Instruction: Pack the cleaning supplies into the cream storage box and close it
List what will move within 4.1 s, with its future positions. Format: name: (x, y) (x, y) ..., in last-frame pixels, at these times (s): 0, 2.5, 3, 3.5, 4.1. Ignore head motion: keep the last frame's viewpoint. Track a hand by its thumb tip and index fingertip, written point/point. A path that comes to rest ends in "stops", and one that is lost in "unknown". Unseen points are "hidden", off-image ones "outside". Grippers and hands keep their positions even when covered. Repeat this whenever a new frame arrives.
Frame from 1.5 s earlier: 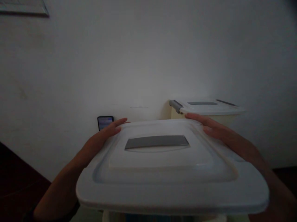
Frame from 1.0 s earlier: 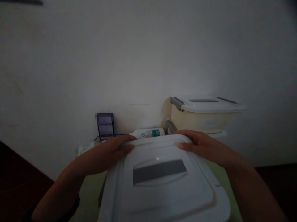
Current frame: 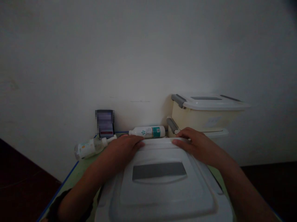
large white lid with grey handle: (161, 176) (174, 177) (172, 172) stops
right hand: (173, 140)/(174, 141) (180, 143)/(185, 154) (179, 141)/(178, 148) (179, 142)/(178, 150) (177, 144)/(178, 152)

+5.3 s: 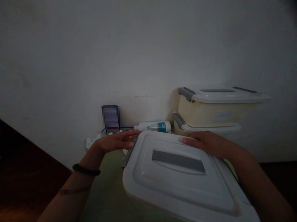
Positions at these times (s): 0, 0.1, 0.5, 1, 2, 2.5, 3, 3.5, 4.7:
large white lid with grey handle: (179, 167) (179, 167) (179, 167) (179, 166) (180, 166) (178, 166) (174, 163) (151, 149) (152, 151)
left hand: (132, 146)/(144, 134) (133, 146)/(144, 134) (137, 146)/(145, 134) (138, 146)/(144, 134) (141, 146)/(148, 133) (142, 142)/(144, 131) (144, 135)/(143, 132) (128, 125)/(129, 125) (143, 135)/(146, 130)
right hand: (182, 139)/(184, 146) (181, 139)/(185, 147) (182, 139)/(183, 146) (181, 139)/(183, 146) (182, 140)/(182, 145) (182, 140)/(182, 144) (193, 140)/(190, 145) (181, 141)/(177, 139) (193, 150)/(182, 145)

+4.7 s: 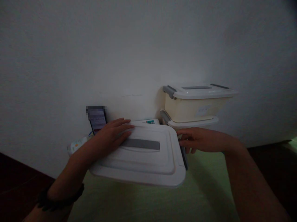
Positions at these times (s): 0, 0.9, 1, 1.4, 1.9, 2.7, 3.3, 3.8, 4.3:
left hand: (130, 134)/(133, 129) (143, 146)/(150, 142) stops
right hand: (177, 144)/(169, 141) (181, 153)/(167, 141) (180, 154)/(166, 142) (186, 150)/(171, 141) (179, 148)/(166, 136) (175, 146)/(168, 137) (175, 146)/(169, 138) stops

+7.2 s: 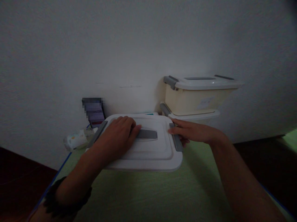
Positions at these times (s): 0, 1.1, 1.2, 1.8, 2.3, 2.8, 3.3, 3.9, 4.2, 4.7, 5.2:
large white lid with grey handle: (137, 138) (139, 135) (139, 135) (139, 135) (139, 134) (139, 134) (138, 136) (138, 135) (139, 135) (138, 134) (137, 132)
left hand: (141, 127)/(134, 134) (151, 139)/(140, 129) (151, 138)/(141, 129) (151, 138)/(142, 129) (150, 135)/(141, 128) (149, 132)/(142, 121) (147, 129)/(139, 123) (147, 133)/(141, 126) (146, 132)/(141, 124) (144, 131)/(143, 131) (149, 125)/(148, 120)
right hand: (167, 132)/(164, 129) (168, 127)/(165, 123) (169, 127)/(166, 123) (168, 127)/(165, 123) (168, 128)/(166, 124) (168, 127)/(166, 123) (167, 129)/(164, 128) (166, 129)/(166, 129) (166, 129)/(166, 129) (168, 127)/(168, 132) (188, 117)/(178, 116)

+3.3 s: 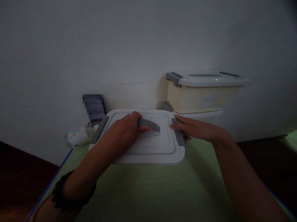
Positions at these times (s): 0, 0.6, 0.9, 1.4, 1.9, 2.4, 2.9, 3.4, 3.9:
large white lid with grey handle: (139, 133) (140, 132) (140, 132) (141, 131) (144, 130) (138, 137) stops
cream lidded storage box with label: (201, 90) (201, 90) (201, 90) (201, 90) (201, 90) (201, 90) (202, 90) (212, 74) (215, 74)
left hand: (149, 126)/(141, 120) (149, 131)/(143, 123) (148, 130)/(143, 122) (146, 129)/(144, 128) (151, 122)/(150, 117) (183, 92)/(170, 74) (183, 101)/(169, 77) (185, 81)/(167, 48) (181, 94)/(169, 56)
right hand: (169, 127)/(166, 126) (168, 126)/(168, 127) (168, 126)/(168, 127) (171, 125)/(170, 130) (191, 114)/(181, 114) (240, 85)/(234, 85) (232, 87)/(226, 83) (252, 75)/(229, 74) (241, 85)/(244, 68)

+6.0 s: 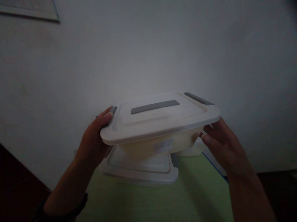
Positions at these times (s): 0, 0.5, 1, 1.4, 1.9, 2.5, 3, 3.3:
large white lid with grey handle: (139, 164) (139, 164) (139, 164) (139, 164) (139, 164) (139, 164) (139, 164) (143, 153)
cream lidded storage box with label: (159, 125) (154, 128) (196, 130) (239, 159) (225, 179) (220, 180) (231, 183) (231, 183)
right hand: (200, 134)/(204, 105) (196, 133)/(196, 110) outside/(249, 103) outside (263, 171)/(248, 161) (253, 165)/(245, 160) (193, 163)/(185, 151) (170, 161)/(172, 151)

